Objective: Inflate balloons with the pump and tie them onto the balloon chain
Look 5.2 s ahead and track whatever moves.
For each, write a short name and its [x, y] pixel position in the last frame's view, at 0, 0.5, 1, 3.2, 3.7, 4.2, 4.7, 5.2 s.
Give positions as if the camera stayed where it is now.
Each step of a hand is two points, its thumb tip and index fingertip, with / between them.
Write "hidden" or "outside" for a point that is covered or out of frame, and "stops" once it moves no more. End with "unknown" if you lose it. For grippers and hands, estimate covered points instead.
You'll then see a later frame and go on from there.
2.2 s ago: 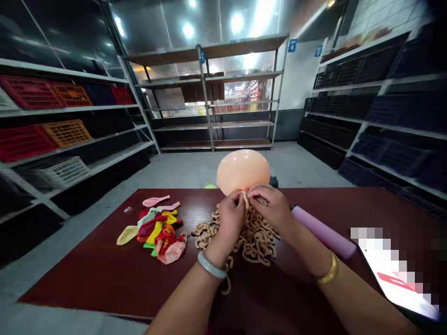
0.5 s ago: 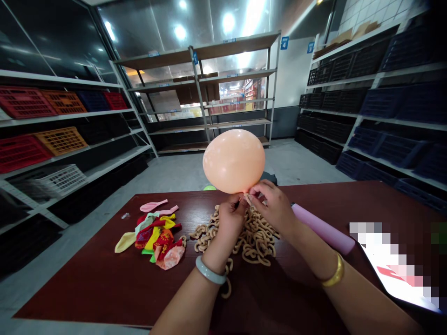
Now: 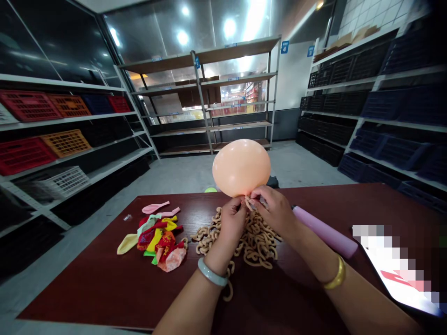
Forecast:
pink balloon: [168, 213] [168, 213] [168, 213] [143, 220] [193, 198] [235, 200] [228, 194] [231, 196]
purple and black hand pump: [320, 230] [320, 230] [320, 230] [320, 230] [320, 230] [320, 230] [303, 213] [284, 225]
left hand: [248, 201]/[252, 203] [247, 202]/[251, 203] [256, 205]/[257, 212] [216, 193]/[220, 188] [216, 192]/[236, 205] [237, 196]/[242, 197] [224, 194]/[228, 192] [232, 193]/[235, 191]
right hand: [253, 199]/[252, 200] [251, 203]/[250, 202] [260, 191]/[262, 195] [215, 196]/[213, 190] [212, 185]/[216, 189] [250, 212]/[242, 210] [290, 214]/[292, 201] [268, 225]/[266, 206]

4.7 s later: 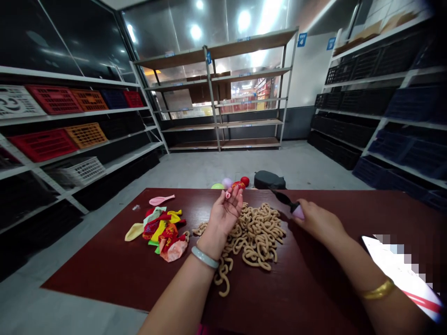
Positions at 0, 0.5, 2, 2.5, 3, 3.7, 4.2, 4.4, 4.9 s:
pink balloon: [229, 193] [233, 194] [226, 191] [243, 196] [241, 196] [233, 194] [223, 199] [220, 200] [191, 190]
purple and black hand pump: [307, 217] [286, 228] [282, 227] [284, 226] [284, 227] [278, 229] [273, 233] [273, 234] [279, 233]
left hand: [226, 191]/[230, 190] [234, 191]/[238, 190] [240, 194]/[235, 184] [250, 200]/[251, 192] [248, 198]/[251, 198] [240, 195]/[248, 197] [236, 195]/[243, 204] [236, 193]/[240, 194] [207, 183]/[216, 192]
right hand: [293, 217]/[297, 204] [269, 226]/[268, 207] [270, 229]/[267, 208] [271, 227]/[268, 207] [272, 227]/[268, 206] [263, 229]/[262, 207] [257, 232]/[257, 209] [257, 234]/[255, 212] [265, 234]/[263, 214]

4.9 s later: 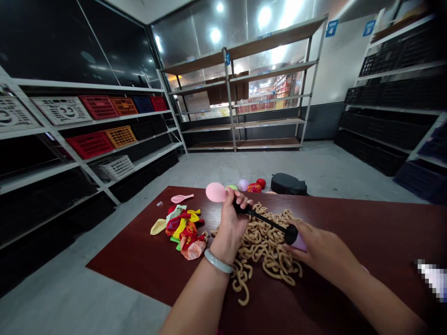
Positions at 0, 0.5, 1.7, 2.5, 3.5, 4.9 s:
pink balloon: [216, 193] [230, 198] [232, 200] [233, 204] [227, 205] [214, 196]
purple and black hand pump: [305, 244] [293, 244] [298, 245] [306, 245] stops
left hand: [229, 185]/[238, 195] [252, 195]/[254, 215] [257, 199]/[262, 219] [259, 201]/[262, 218] [257, 200]/[264, 220] [244, 194]/[247, 212]
right hand: [290, 244]/[287, 221] [274, 243]/[275, 220] [285, 243]/[281, 223] [290, 240]/[287, 223] [287, 242]/[285, 224] [286, 243]/[285, 224]

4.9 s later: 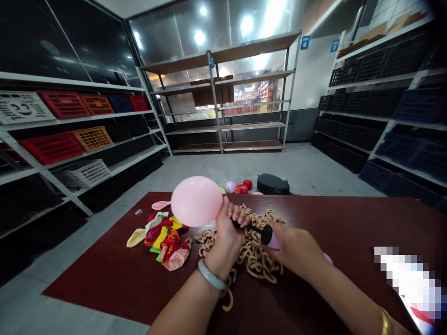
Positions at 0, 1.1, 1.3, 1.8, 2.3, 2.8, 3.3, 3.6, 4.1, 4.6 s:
pink balloon: [196, 201] [193, 200] [167, 195] [208, 207] [180, 198] [192, 202] [207, 201] [154, 199] [203, 201] [179, 195]
left hand: [227, 198]/[230, 216] [225, 197]/[226, 215] [203, 190]/[202, 207] [244, 205]/[248, 224] [214, 194]/[215, 211] [230, 199]/[233, 218] [238, 202]/[241, 220] [199, 190]/[199, 208] [241, 204]/[245, 221] [221, 194]/[222, 214]

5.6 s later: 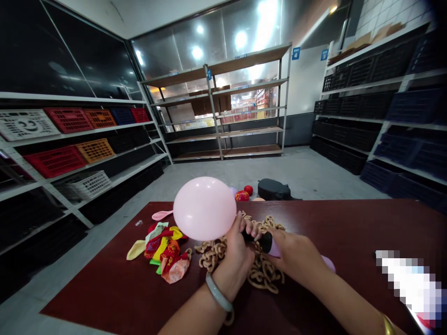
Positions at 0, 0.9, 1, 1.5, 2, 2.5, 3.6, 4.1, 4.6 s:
pink balloon: [205, 208] [205, 213] [204, 213] [154, 207] [202, 212] [166, 206] [178, 201] [181, 208] [201, 211]
purple and black hand pump: [283, 250] [288, 251] [287, 251] [287, 248] [287, 251] [286, 247] [287, 246] [294, 247] [284, 250]
left hand: [241, 211]/[242, 229] [246, 214]/[250, 232] [247, 214]/[250, 232] [200, 199]/[200, 216] [245, 214]/[250, 231] [210, 201]/[210, 216] [221, 202]/[220, 218] [225, 205]/[228, 221] [242, 213]/[246, 230]

